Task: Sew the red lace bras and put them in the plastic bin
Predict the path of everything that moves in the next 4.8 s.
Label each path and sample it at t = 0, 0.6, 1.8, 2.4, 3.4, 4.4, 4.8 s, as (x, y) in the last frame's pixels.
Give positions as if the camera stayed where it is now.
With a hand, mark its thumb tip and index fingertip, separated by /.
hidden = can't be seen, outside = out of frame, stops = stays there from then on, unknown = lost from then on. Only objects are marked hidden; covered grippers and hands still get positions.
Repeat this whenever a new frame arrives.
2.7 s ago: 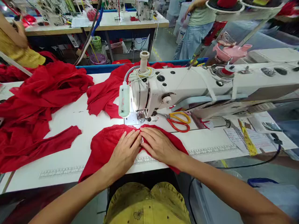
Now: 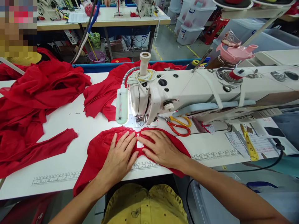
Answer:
red lace bra: (137, 138) (138, 142) (135, 164) (138, 163) stops
red and yellow handled scissors: (174, 124) (174, 124) (174, 124) (174, 124) (175, 121) (168, 144) (168, 143)
left hand: (136, 150)/(138, 137) (132, 134)/(134, 128) (139, 140)/(135, 141) (138, 139)/(140, 139) (139, 136)/(139, 141) stops
right hand: (145, 148)/(137, 137) (147, 134)/(144, 128) (154, 147)/(145, 141) (146, 140)/(145, 143) (185, 126)/(178, 120) (170, 141)/(173, 140) (169, 141)/(173, 140)

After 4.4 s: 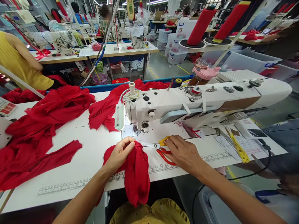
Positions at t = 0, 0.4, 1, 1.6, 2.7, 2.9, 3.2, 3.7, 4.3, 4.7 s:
red and yellow handled scissors: (162, 149) (161, 149) (161, 148) (160, 148) (160, 150) (160, 151) (160, 152) stops
right hand: (163, 146)/(166, 146) (162, 146)/(166, 145) (162, 145)/(167, 145) (162, 145)/(167, 145) (160, 148)/(166, 147) (161, 149)/(166, 148) (160, 151)/(165, 149) (161, 152)/(165, 151) (159, 157)/(164, 154) (160, 155)/(165, 153)

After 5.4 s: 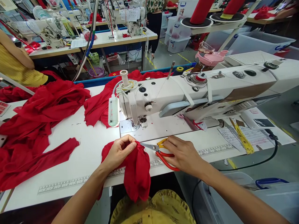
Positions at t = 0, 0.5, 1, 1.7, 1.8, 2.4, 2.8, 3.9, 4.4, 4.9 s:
red lace bra: (134, 162) (134, 162) (134, 162) (134, 162) (134, 162) (133, 162) (132, 163) (129, 151) (132, 148) (131, 146)
red and yellow handled scissors: (161, 150) (161, 150) (161, 149) (161, 149) (161, 149) (171, 130) (172, 128) stops
left hand: (136, 142)/(135, 147) (136, 142)/(135, 147) (137, 141)/(134, 147) (137, 141)/(135, 147) (137, 142)/(135, 147) (136, 140)/(135, 145) (134, 141)/(134, 145) (110, 138)/(109, 131) (133, 158)/(132, 147) (133, 156)/(130, 144)
right hand: (159, 152)/(166, 149) (158, 152)/(163, 149) (163, 149)/(166, 148) (161, 149)/(166, 148) (162, 149)/(166, 148) (173, 134)/(177, 131) (134, 183)/(130, 183) (158, 133)/(151, 128) (138, 142)/(132, 141) (136, 141)/(132, 138)

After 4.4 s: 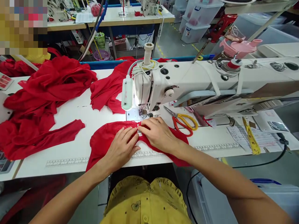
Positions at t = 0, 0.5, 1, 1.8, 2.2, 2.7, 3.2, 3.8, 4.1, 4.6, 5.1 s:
red lace bra: (138, 135) (138, 134) (139, 133) (139, 133) (140, 134) (113, 144) (121, 157) (127, 188) (132, 186) (118, 183) (118, 139)
left hand: (138, 145)/(138, 134) (139, 144)/(137, 131) (140, 142)/(139, 130) (140, 143)/(139, 130) (137, 135)/(138, 132) (136, 139)/(132, 143) (128, 154)/(132, 143) (137, 171)/(137, 176) unknown
right hand: (145, 130)/(139, 128) (143, 129)/(139, 126) (142, 133)/(142, 126) (149, 123)/(148, 118) (152, 122)/(150, 124) (133, 164)/(130, 159) (138, 170)/(138, 157) (144, 165)/(137, 161) (140, 165)/(143, 164) (111, 171)/(118, 166) (141, 128)/(141, 128)

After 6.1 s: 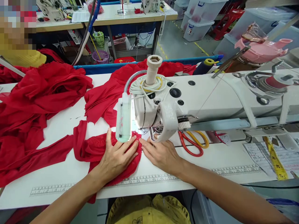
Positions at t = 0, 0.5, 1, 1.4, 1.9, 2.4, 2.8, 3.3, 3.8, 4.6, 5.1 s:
red lace bra: (108, 154) (108, 153) (109, 153) (108, 155) (108, 155) (107, 152) (106, 148) (106, 147) stops
left hand: (133, 150)/(140, 142) (133, 150)/(138, 143) (133, 149)/(138, 142) (135, 149)/(139, 140) (136, 150)/(139, 140) (135, 147)/(140, 138) (135, 144)/(141, 136) (134, 142)/(140, 134) (133, 141)/(137, 133) (131, 137)/(138, 134) (132, 138)/(139, 133)
right hand: (145, 146)/(140, 139) (146, 147)/(138, 140) (144, 146)/(140, 136) (145, 145)/(140, 138) (145, 144)/(140, 138) (149, 141)/(146, 140) (151, 139)/(153, 147) (150, 139)/(155, 149) (151, 141)/(155, 150) (150, 142)/(151, 144) (157, 136)/(153, 135)

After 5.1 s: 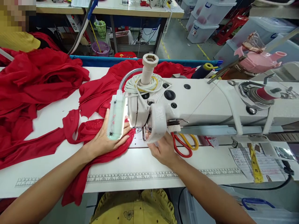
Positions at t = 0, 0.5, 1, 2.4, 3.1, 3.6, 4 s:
red lace bra: (96, 140) (95, 139) (95, 140) (94, 154) (117, 210) (139, 187) (137, 168)
left hand: (125, 135)/(133, 130) (126, 136)/(132, 130) (127, 141)/(134, 133) (120, 142)/(124, 130) (125, 180)/(132, 167) (131, 192)/(116, 179) (130, 169)/(129, 166)
right hand: (149, 135)/(145, 134) (155, 129)/(148, 128) (154, 130)/(148, 131) (143, 137)/(141, 139) (130, 199)/(123, 179) (154, 185)/(164, 184) (153, 163)/(157, 158)

